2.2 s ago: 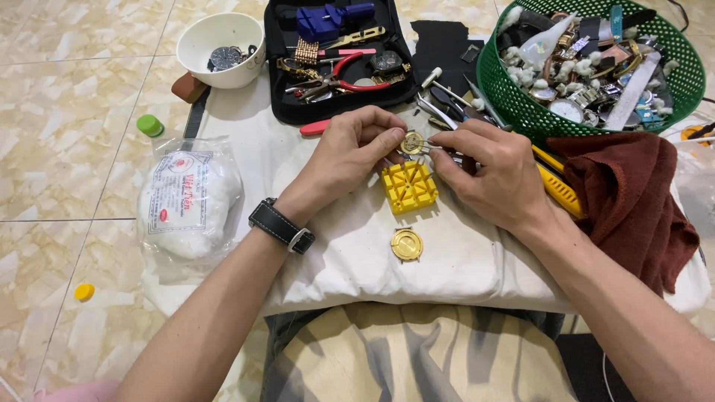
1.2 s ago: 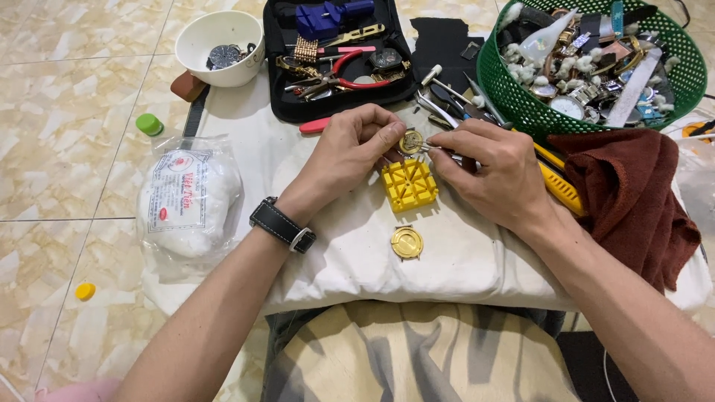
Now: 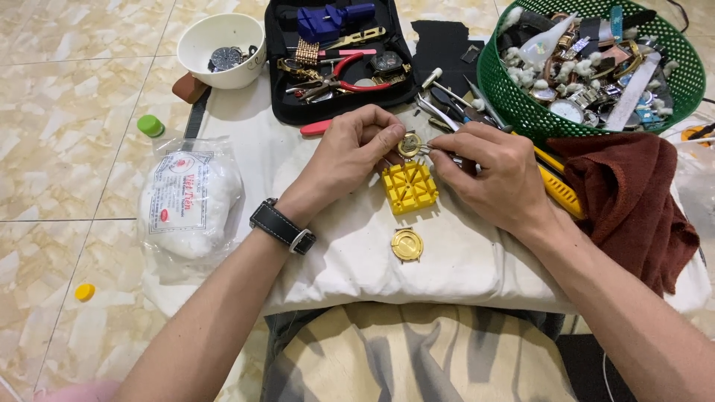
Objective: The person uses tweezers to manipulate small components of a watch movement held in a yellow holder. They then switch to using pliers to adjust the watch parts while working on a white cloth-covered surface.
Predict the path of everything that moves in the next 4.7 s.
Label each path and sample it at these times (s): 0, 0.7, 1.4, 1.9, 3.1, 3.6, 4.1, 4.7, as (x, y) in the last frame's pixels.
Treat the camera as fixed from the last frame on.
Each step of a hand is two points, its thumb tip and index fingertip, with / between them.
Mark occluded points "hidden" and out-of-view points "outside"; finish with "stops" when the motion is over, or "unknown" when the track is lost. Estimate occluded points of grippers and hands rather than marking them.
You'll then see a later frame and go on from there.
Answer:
left hand: (399, 128)/(402, 132) (415, 156)/(419, 126) (418, 164)/(414, 131) (417, 166)/(415, 132) stops

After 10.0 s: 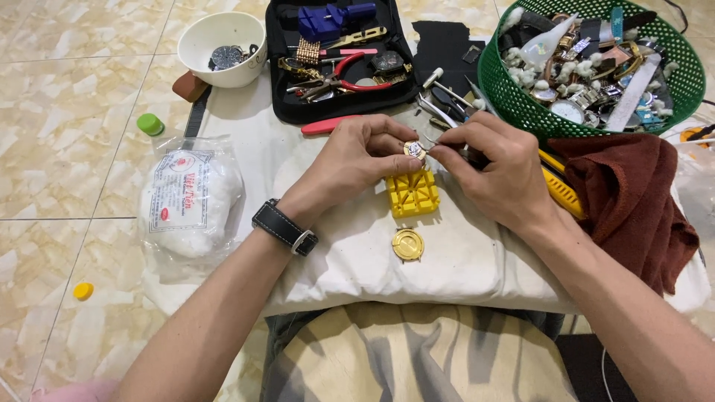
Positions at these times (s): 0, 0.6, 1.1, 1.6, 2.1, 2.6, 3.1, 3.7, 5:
small round gold watch movement: (414, 151) (411, 135) (406, 137) (404, 144) (406, 153) stops
yellow plastic holder block: (412, 191) (412, 191) (412, 191) (404, 172) stops
left hand: (419, 168)/(416, 138) (412, 149)/(411, 137) (404, 143)/(407, 122) (396, 141)/(404, 128) (398, 151)/(403, 131) (403, 157)/(405, 143) (402, 156)/(410, 140) (403, 154)/(403, 137) (406, 153)/(411, 137)
right hand: (437, 145)/(440, 141) (444, 141)/(443, 138) (420, 188)/(427, 156) (410, 190)/(420, 144) (447, 158)/(440, 154) (445, 146)/(435, 139) (445, 160)/(434, 139) (443, 155)/(431, 135) (455, 149)/(447, 139)

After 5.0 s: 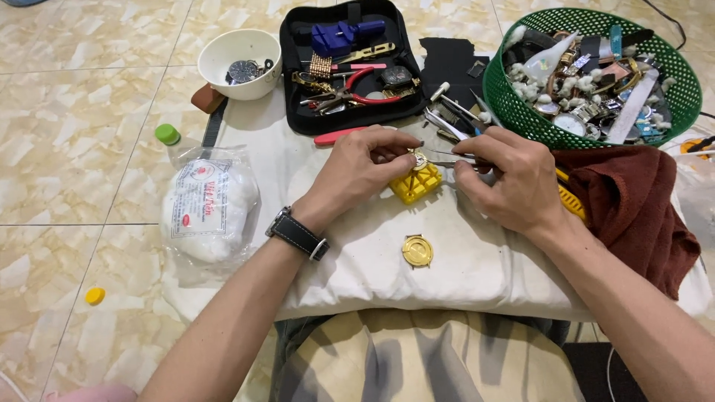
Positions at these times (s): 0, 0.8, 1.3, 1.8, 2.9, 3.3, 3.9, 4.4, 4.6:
left hand: (413, 162)/(417, 146) (414, 163)/(417, 147) (416, 163)/(417, 147) (416, 162)/(416, 147) (420, 167)/(409, 156) stops
right hand: (460, 158)/(453, 148) (462, 158)/(455, 150) (460, 160)/(454, 151) (457, 160)/(457, 158) (459, 159)/(458, 166) stops

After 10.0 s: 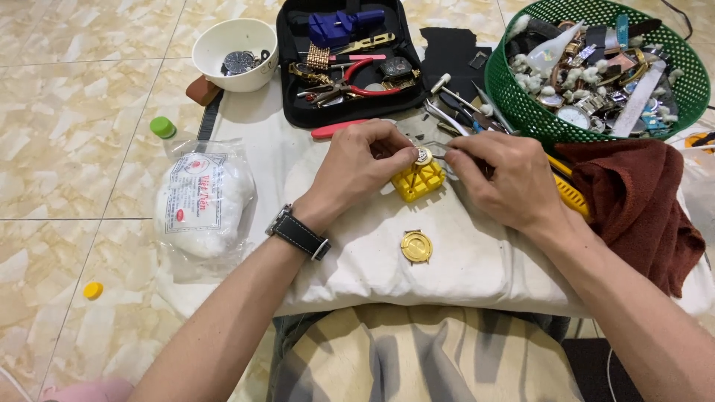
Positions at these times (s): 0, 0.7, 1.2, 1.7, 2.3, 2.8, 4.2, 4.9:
left hand: (412, 155)/(412, 153) (411, 155)/(411, 154) (411, 156)/(413, 154) (411, 156)/(411, 153) (414, 157)/(412, 153) (411, 158)/(413, 153) (394, 126)/(404, 130) (395, 128)/(404, 129)

